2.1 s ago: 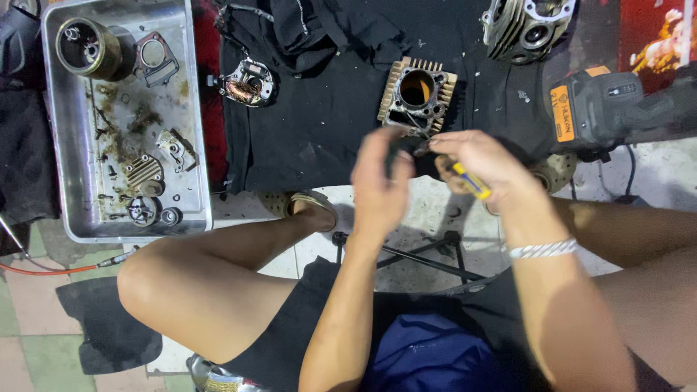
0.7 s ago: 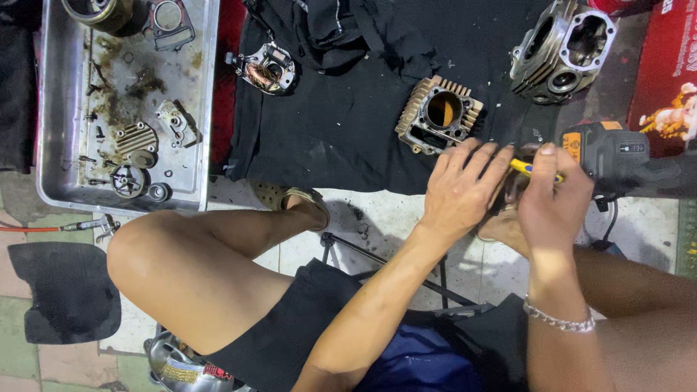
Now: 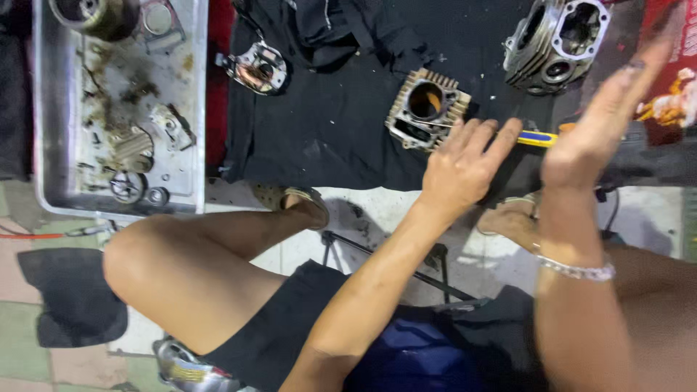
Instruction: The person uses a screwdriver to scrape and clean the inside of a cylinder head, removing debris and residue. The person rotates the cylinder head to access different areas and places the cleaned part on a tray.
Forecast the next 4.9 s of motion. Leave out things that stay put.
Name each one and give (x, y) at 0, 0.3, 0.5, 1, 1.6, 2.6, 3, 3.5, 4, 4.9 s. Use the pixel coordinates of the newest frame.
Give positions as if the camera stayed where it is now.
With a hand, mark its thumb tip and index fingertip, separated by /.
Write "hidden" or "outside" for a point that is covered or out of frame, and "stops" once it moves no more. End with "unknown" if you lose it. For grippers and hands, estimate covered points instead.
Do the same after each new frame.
yellow and blue screwdriver: (510, 136) (512, 136) (507, 150) (494, 152) (492, 155) (430, 129) (489, 165) (483, 166) (487, 163) (476, 157)
left hand: (496, 151)/(515, 118) (499, 152)/(521, 123) (502, 162)/(523, 134) (498, 170)/(523, 139) (505, 175)/(525, 147) (497, 143)/(482, 141) (543, 179)/(530, 169) (535, 165)/(514, 166) (538, 163)/(519, 162) (538, 162)/(510, 171)
right hand: (610, 100)/(639, 60) (617, 89)/(643, 53) (612, 79)/(633, 45) (608, 113)/(635, 62) (581, 123)/(618, 69) (510, 127)/(549, 87) (618, 148)/(655, 92) (584, 140)/(640, 83) (584, 139)/(639, 91) (604, 133)/(656, 88)

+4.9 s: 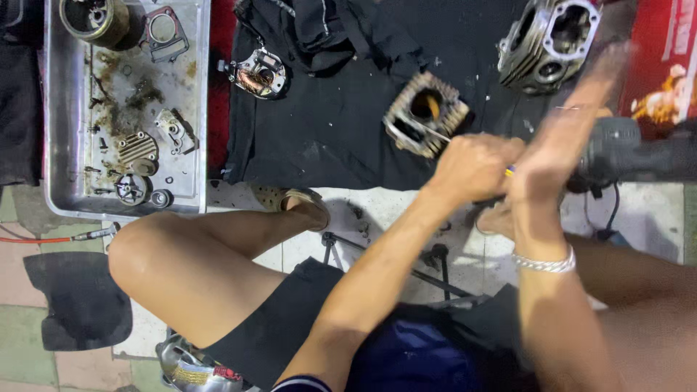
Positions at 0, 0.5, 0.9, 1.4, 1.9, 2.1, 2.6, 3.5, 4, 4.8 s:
yellow and blue screwdriver: (474, 152) (481, 165) (478, 166) (476, 161) (381, 148) (377, 145) (381, 147) (380, 142) (332, 106) (445, 193)
finned engine cylinder block: (425, 114) (425, 114) (425, 114) (425, 114) (425, 114) (441, 113) (437, 115) (430, 118) stops
left hand: (533, 156)/(506, 166) (536, 174)/(513, 175) (530, 170)/(507, 173) (525, 179)/(510, 167) (400, 125)/(389, 127) (402, 127)/(394, 120) (415, 125)/(401, 118) (411, 127)/(396, 115) (346, 101)/(340, 102) (484, 201)/(464, 202)
right hand: (595, 127)/(643, 83) (635, 119)/(682, 71) (607, 154)/(668, 111) (558, 137)/(613, 96) (454, 135)/(506, 91) (437, 150)/(497, 94) (428, 156)/(490, 103) (416, 160)/(482, 108) stops

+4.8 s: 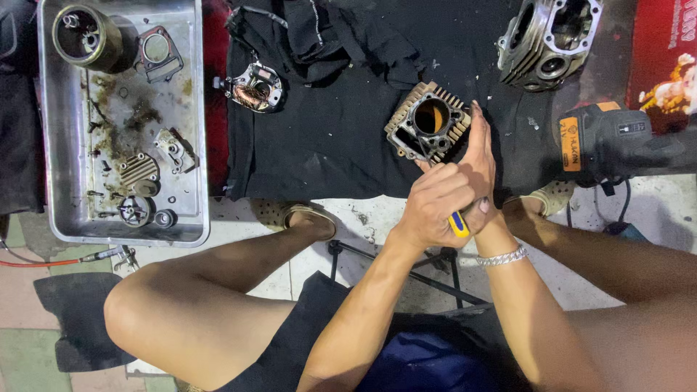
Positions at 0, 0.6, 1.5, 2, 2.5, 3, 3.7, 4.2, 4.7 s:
yellow and blue screwdriver: (444, 196) (445, 198) (437, 186) (428, 188) (348, 125) (430, 204) (478, 179) (478, 178) (413, 187)
black rag: (332, 46) (332, 46) (332, 46) (332, 46) (332, 46) (332, 46) (351, 54) (353, 84) (349, 91)
left hand: (484, 202)/(464, 205) (484, 201)/(466, 204) (468, 173)/(445, 187) (463, 173)/(441, 185) (365, 118)/(349, 112) (332, 75)/(295, 30) (359, 62)/(364, 44) (364, 93)/(360, 79) (367, 97)/(362, 82)
right hand: (417, 164)/(479, 104) (431, 161)/(478, 110) (490, 183)/(563, 149) (485, 170)/(491, 151) (444, 172)/(482, 135) (415, 188)/(400, 210) (460, 162)/(450, 167) (486, 153)/(468, 157) (402, 186)/(409, 177)

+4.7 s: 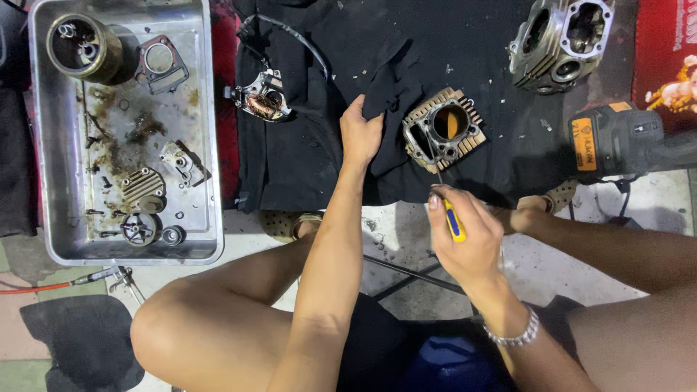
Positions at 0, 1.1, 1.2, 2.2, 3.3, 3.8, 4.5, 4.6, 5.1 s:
yellow and blue screwdriver: (444, 198) (437, 199) (450, 192) (480, 200) (526, 194) (516, 192) (510, 207) (504, 206) (490, 202)
finned engine cylinder block: (443, 130) (443, 130) (443, 130) (434, 127) (428, 128) (426, 130) stops
black rag: (368, 103) (368, 99) (368, 102) (376, 128) (390, 134) stops
left hand: (381, 108)/(375, 94) (381, 104)/(377, 92) (384, 101)/(381, 92) (393, 156)/(381, 123) (437, 134)/(414, 103) (426, 143)/(453, 100) (459, 194)/(452, 204) (475, 187)/(473, 203) (468, 169)/(472, 189)
right hand: (433, 197)/(439, 188) (424, 201)/(429, 188) (434, 200)/(439, 185) (477, 195)/(471, 185) (529, 192)/(530, 188) (538, 185)/(524, 190) (539, 197)/(512, 209) (538, 200)/(506, 211) (500, 213)/(499, 200)

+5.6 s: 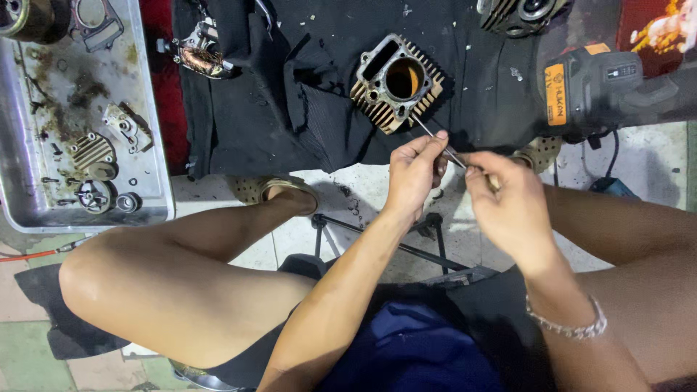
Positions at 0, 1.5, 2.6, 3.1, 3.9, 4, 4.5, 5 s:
yellow and blue screwdriver: (463, 163) (418, 177) (436, 153) (431, 176) (484, 124) (473, 115) (519, 121) (493, 140)
left hand: (442, 132)/(444, 156) (424, 102)/(409, 59) (417, 93)/(401, 51) (416, 90)/(397, 49) (370, 84)/(358, 52) (367, 82)/(358, 49) (380, 82)/(361, 53) (423, 97)/(392, 57)
right hand: (472, 174)/(467, 160) (413, 190)/(415, 177) (436, 168)/(439, 150) (432, 190)/(432, 171) (492, 135)/(484, 123) (478, 121)/(468, 109) (528, 135)/(517, 111) (498, 146)/(492, 128)

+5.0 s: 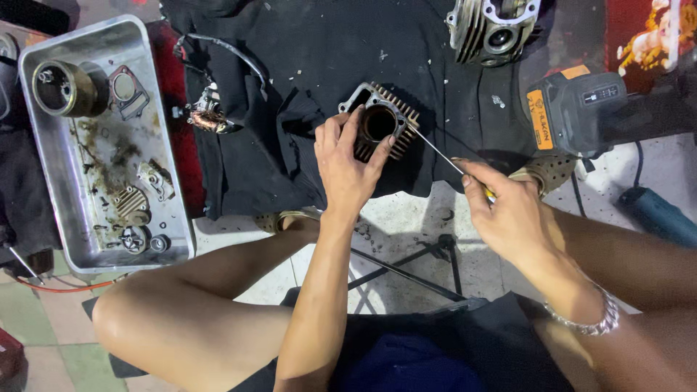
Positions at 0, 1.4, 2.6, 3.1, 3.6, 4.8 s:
yellow and blue screwdriver: (464, 174) (441, 172) (424, 168) (415, 165) (411, 96) (451, 93)
left hand: (392, 141)/(361, 110) (393, 140)/(360, 112) (394, 135)/(358, 115) (392, 136)/(357, 116) (396, 139)/(364, 113) (326, 152)/(315, 165)
right hand: (467, 180)/(463, 163) (442, 178)/(437, 164) (432, 184)/(425, 162) (419, 175)/(418, 162) (403, 111)/(410, 101) (436, 105)/(436, 100)

